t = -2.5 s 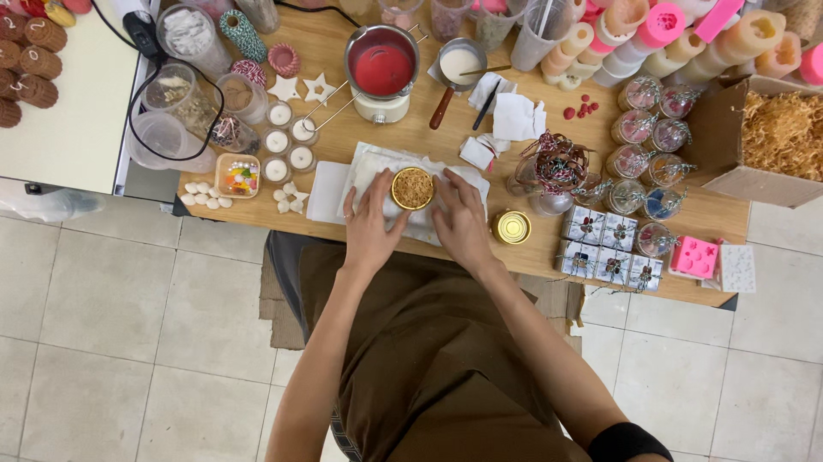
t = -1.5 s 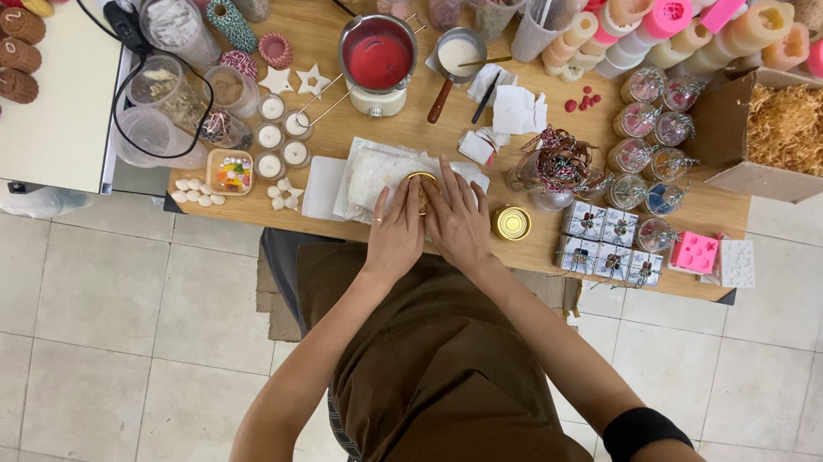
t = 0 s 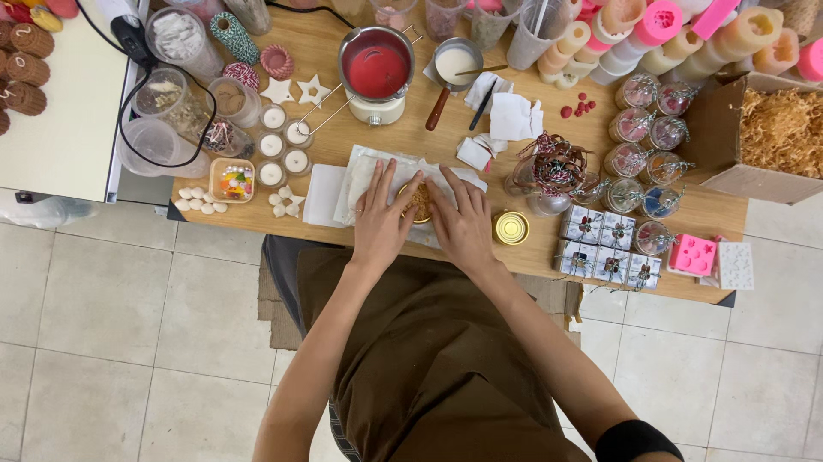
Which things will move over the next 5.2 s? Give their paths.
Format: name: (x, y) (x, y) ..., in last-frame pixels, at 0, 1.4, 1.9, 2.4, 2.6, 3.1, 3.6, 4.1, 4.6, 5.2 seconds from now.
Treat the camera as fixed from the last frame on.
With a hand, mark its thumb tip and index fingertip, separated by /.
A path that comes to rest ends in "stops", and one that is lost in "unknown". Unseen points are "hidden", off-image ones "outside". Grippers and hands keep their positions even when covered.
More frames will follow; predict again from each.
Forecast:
brown fluted candle with white wick: (26, 99) (26, 99) (26, 99) (26, 99) (26, 99) (26, 99) (14, 108) (224, 186) (443, 252) (460, 207)
left hand: (413, 208)/(417, 178) (406, 228)/(378, 193) (309, 224)/(282, 209) (84, 174)/(51, 182) (56, 131)/(18, 145) (32, 103)/outside (25, 99)/(1, 129) (234, 197)/(188, 214) (396, 289)/(386, 311) (393, 264)/(385, 261)
right hand: (433, 208)/(430, 180) (413, 214)/(431, 175) (408, 223)/(422, 185) (375, 248)/(371, 217) (372, 242)/(366, 210) (439, 247)/(433, 225) (435, 245)/(420, 230) (339, 256)/(353, 185) (417, 282)/(447, 228) (452, 229)/(456, 187)

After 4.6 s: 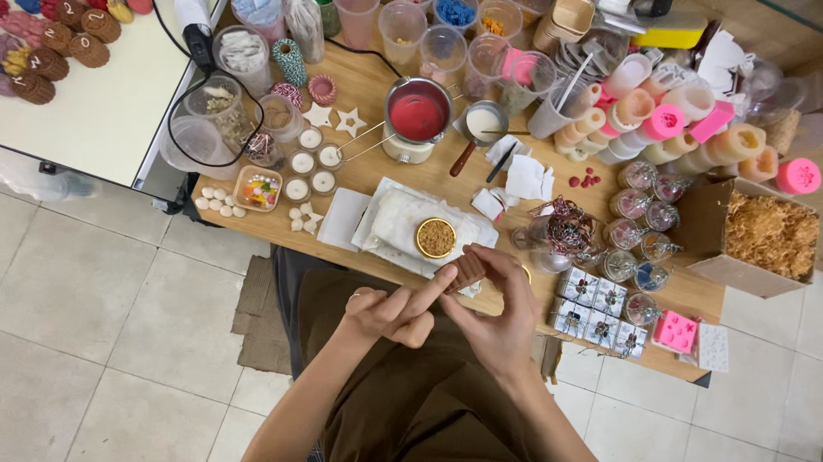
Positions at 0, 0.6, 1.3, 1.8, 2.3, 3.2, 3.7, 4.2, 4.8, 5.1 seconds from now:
brown fluted candle with white wick: (467, 268) (470, 236) (449, 234) (451, 232) (456, 229) (444, 230) (439, 235) stops
left hand: (424, 294)/(412, 313) (410, 278)/(404, 275) (394, 273)/(393, 260) (406, 285)/(392, 271) (392, 287)/(383, 281) (407, 278)/(402, 269) (424, 273)/(413, 233) (368, 217)/(367, 207) (288, 120)/(275, 102) (279, 108)/(267, 96)
right hand: (441, 292)/(477, 246) (464, 255)/(473, 218) (448, 257)/(450, 218) (451, 258)/(453, 220) (456, 256)/(457, 219) (448, 257)/(448, 214) (443, 255)/(450, 223) (451, 230)/(456, 218) (491, 243)/(496, 223) (493, 236)/(497, 216)

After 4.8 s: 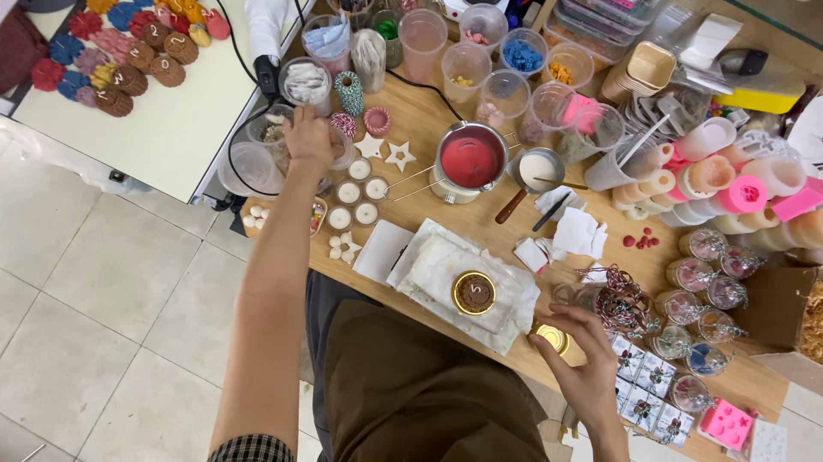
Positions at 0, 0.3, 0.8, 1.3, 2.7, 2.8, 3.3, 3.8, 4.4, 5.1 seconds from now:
small dried flower sprig: hidden hidden hidden (456, 315) (488, 343) (485, 341) hidden hidden hidden hidden
left hand: (337, 153)/(327, 134) (330, 138)/(320, 125) (332, 136)/(330, 132) (441, 319)/(444, 311) (448, 363)/(445, 345) (442, 358)/(439, 340) (316, 194)/(330, 198) (293, 173)/(309, 174) (282, 164)/(310, 174) (276, 147)/(303, 158)
right hand: (536, 339)/(545, 317) (539, 331)/(547, 310) (534, 338)/(538, 322) (479, 329)/(475, 313) (490, 344)/(499, 341) (489, 344)/(500, 339) (511, 357)/(529, 346) (521, 357)/(532, 346) (422, 246)/(423, 229) (305, 195)/(302, 154)

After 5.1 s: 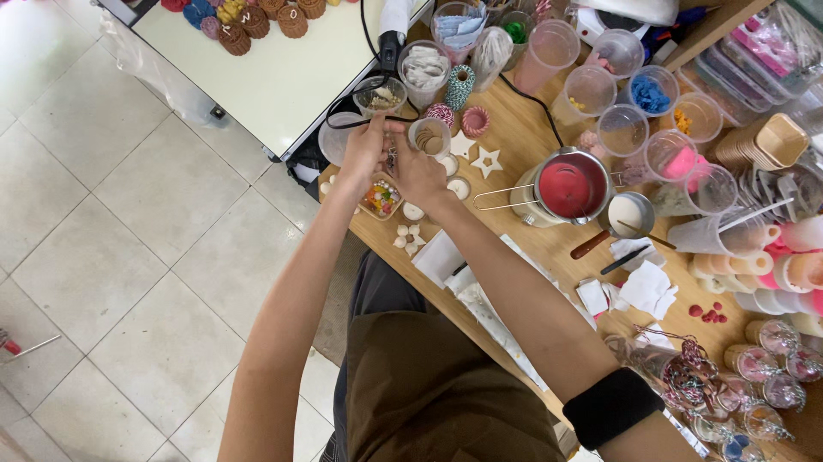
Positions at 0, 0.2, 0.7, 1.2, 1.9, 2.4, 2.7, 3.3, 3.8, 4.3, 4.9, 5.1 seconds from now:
white heat gun with black cord: (395, 21) (395, 21) (399, 11) (384, 3) (369, 13) (369, 13) (369, 13) (369, 13) (369, 13) (369, 13) hidden hidden
left hand: (379, 114)/(401, 133) (385, 108)/(399, 137) (354, 53)/(367, 65) (240, 8)/(255, 18) (276, 139)/(259, 140) (339, 280)/(334, 270) (337, 288)/(331, 276) (359, 292)/(354, 278) (381, 292)/(370, 274) (536, 363)/(540, 316) (542, 373)/(539, 335) (545, 384)/(543, 348)
right hand: (389, 170)/(399, 128) (390, 155)/(392, 133) (395, 146)/(392, 127) (396, 150)/(397, 126) (420, 135)/(422, 105) (447, 142)/(454, 145) (447, 144)/(447, 145) (432, 157)/(432, 130) (464, 137)/(473, 106) (702, 373)/(702, 350) (620, 441)/(646, 426) (642, 419)/(690, 415)

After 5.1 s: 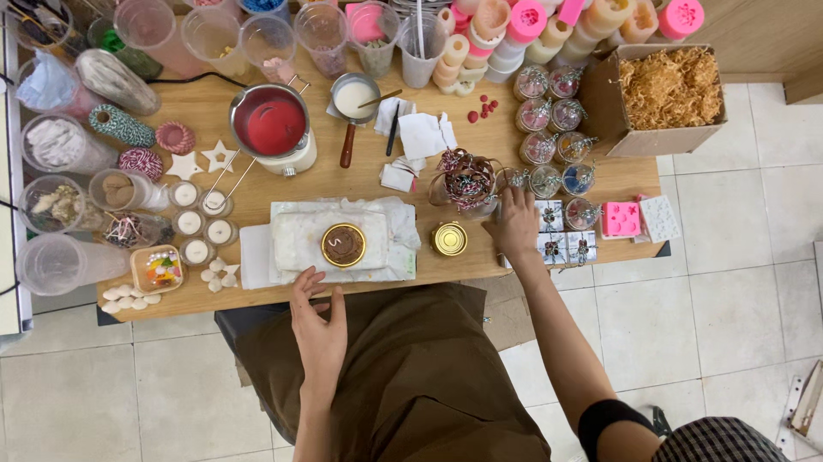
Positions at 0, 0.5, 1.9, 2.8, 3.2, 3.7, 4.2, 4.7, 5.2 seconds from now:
clear plastic dome: hidden hidden (364, 295) (326, 248) (332, 250) stops
clear plastic dome: hidden (482, 205) (325, 310) (275, 314) (289, 305) (391, 309) (495, 247) (473, 213) (474, 214)
left hand: (339, 290)/(314, 267) (348, 287)/(325, 263) (317, 338)/(291, 288) (260, 337)/(245, 302) (272, 327)/(259, 293) (377, 325)/(363, 288) (431, 313)/(426, 299) (410, 322)/(412, 313) (420, 312)/(418, 300)
right hand: (484, 226)/(504, 194) (479, 220)/(494, 184) (371, 328)/(344, 260) (338, 270)/(312, 237) (344, 273)/(317, 238) (393, 356)/(376, 286) (473, 268)/(494, 229) (467, 232)/(485, 204) (496, 172)/(506, 168)

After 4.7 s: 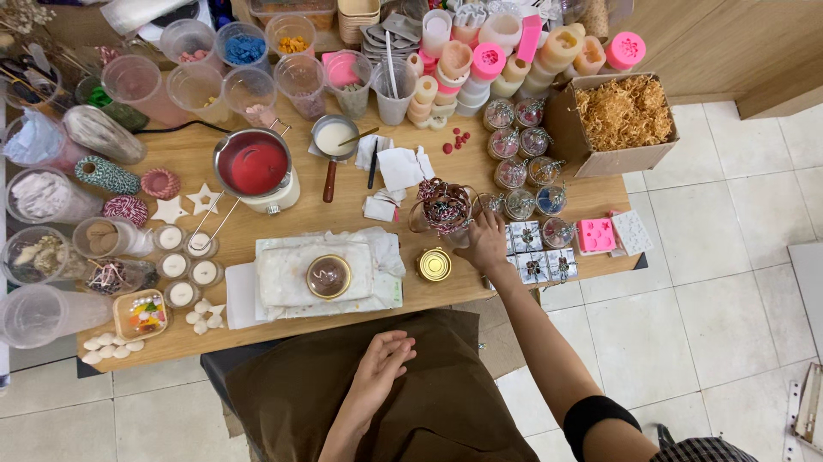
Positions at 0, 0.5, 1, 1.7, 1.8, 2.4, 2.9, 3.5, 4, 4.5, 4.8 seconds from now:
green and white twine strand: hidden hidden (448, 175) (486, 146) (494, 143) (484, 138) (458, 189) (452, 183) (468, 154) (533, 112) (660, 90)
bundle of red and brown twine pieces: (445, 205) (445, 205) (445, 205) (438, 198) (439, 197) (444, 207) (445, 209) (433, 195) stops
left hand: (404, 344)/(406, 336) (412, 333)/(410, 321) (418, 330)/(414, 313) (450, 215)/(441, 195) (451, 212)/(442, 194) (447, 189)/(448, 180) (451, 185)/(448, 169) (446, 209)/(442, 194) (444, 207)/(440, 197) (442, 214)/(435, 193) (443, 214)/(438, 196)
right hand: (458, 253)/(471, 224) (471, 192)/(480, 187) (449, 175)/(453, 174) (503, 128)/(500, 131) (520, 113)/(518, 116) (498, 139)/(497, 143) (451, 204)/(457, 184) (445, 190)/(442, 186) (460, 162)/(458, 155) (556, 114)/(553, 114) (721, 94)/(703, 96)

